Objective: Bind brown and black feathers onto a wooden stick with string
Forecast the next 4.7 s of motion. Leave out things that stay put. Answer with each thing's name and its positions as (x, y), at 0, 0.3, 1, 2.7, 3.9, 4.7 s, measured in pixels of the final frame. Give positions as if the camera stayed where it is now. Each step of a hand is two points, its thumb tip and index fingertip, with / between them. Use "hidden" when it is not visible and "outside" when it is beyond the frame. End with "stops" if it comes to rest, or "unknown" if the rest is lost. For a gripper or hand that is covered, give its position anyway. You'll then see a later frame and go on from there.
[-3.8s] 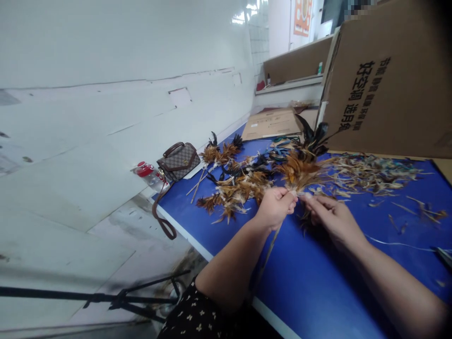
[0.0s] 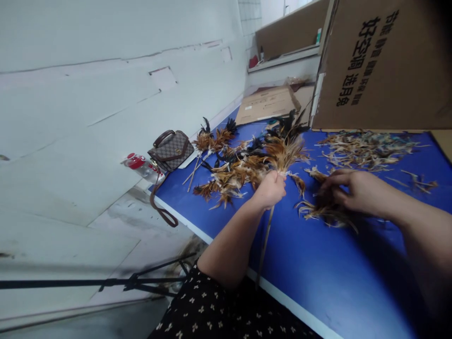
wooden stick with brown and black feathers: (282, 163) (291, 167) (314, 181) (296, 159) (307, 166) (309, 165)
left hand: (287, 173)/(284, 180) (287, 181)/(289, 187) (309, 199)/(308, 203) (306, 170)/(295, 179) (311, 178)/(304, 188) (315, 179)/(305, 190)

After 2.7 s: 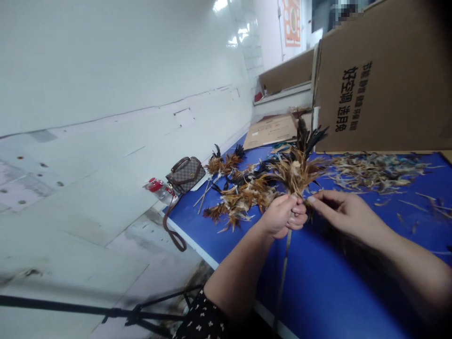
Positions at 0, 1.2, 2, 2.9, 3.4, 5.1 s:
wooden stick with brown and black feathers: (297, 184) (307, 190) (310, 189) (309, 191) (300, 180) (345, 196)
left hand: (306, 194)/(298, 202) (311, 203)/(307, 212) (315, 203)/(310, 214) (316, 205)/(311, 214) (306, 189)/(302, 202) (350, 218)/(337, 232)

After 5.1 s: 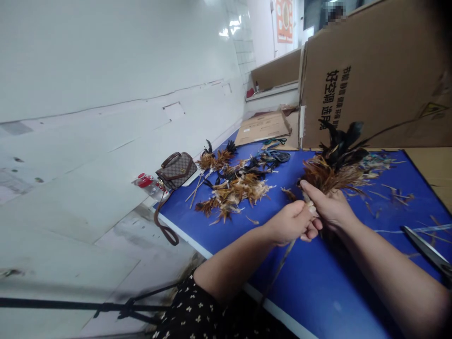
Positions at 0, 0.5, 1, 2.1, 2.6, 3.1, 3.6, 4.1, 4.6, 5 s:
wooden stick with brown and black feathers: (321, 186) (316, 188) (308, 190) (306, 189) (297, 177) (307, 191) (303, 196) stops
left hand: (324, 205)/(314, 218) (308, 204)/(312, 221) (308, 209)/(303, 222) (309, 209)/(304, 223) (290, 199)/(286, 208) (300, 214)/(290, 223) (296, 205)/(301, 229) (300, 222)/(299, 230) (302, 231)/(299, 232) (294, 223)/(289, 216)

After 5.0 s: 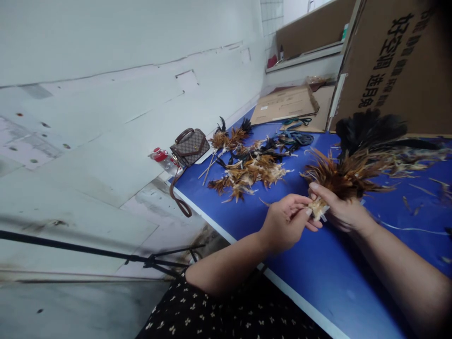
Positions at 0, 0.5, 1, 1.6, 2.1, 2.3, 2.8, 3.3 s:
left hand: (318, 211)/(311, 203) (309, 212)/(312, 208) (304, 217)/(303, 219) (302, 218)/(304, 210) (306, 211)/(303, 208) (302, 202)/(298, 207) (306, 203)/(307, 204) (305, 208)/(306, 206)

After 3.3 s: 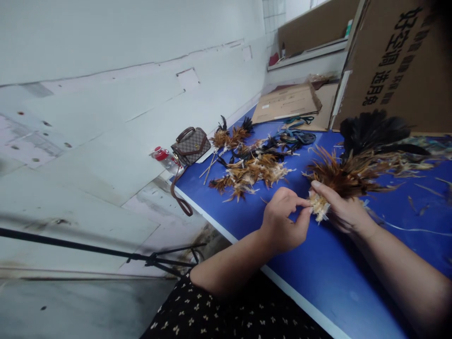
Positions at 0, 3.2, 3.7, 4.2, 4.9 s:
wooden stick with brown and black feathers: (333, 184) (324, 187) (326, 187) (312, 184) (294, 183)
left hand: (308, 209)/(309, 206) (321, 203)/(312, 217) (325, 203)/(327, 222) (312, 196)/(306, 206) (291, 192)/(297, 198)

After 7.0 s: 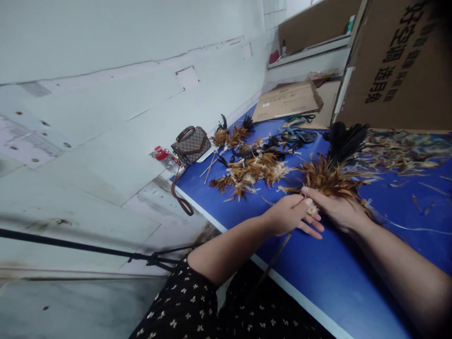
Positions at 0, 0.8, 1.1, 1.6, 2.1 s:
wooden stick with brown and black feathers: (320, 186) (313, 188) (277, 172) (260, 169) (289, 188)
small brown feather tuft: hidden hidden (296, 189) (286, 186) (291, 207)
left hand: (312, 202)/(317, 210) (316, 206)/(308, 214) (285, 182)/(280, 190) (263, 179)/(260, 187) (291, 205)/(286, 213)

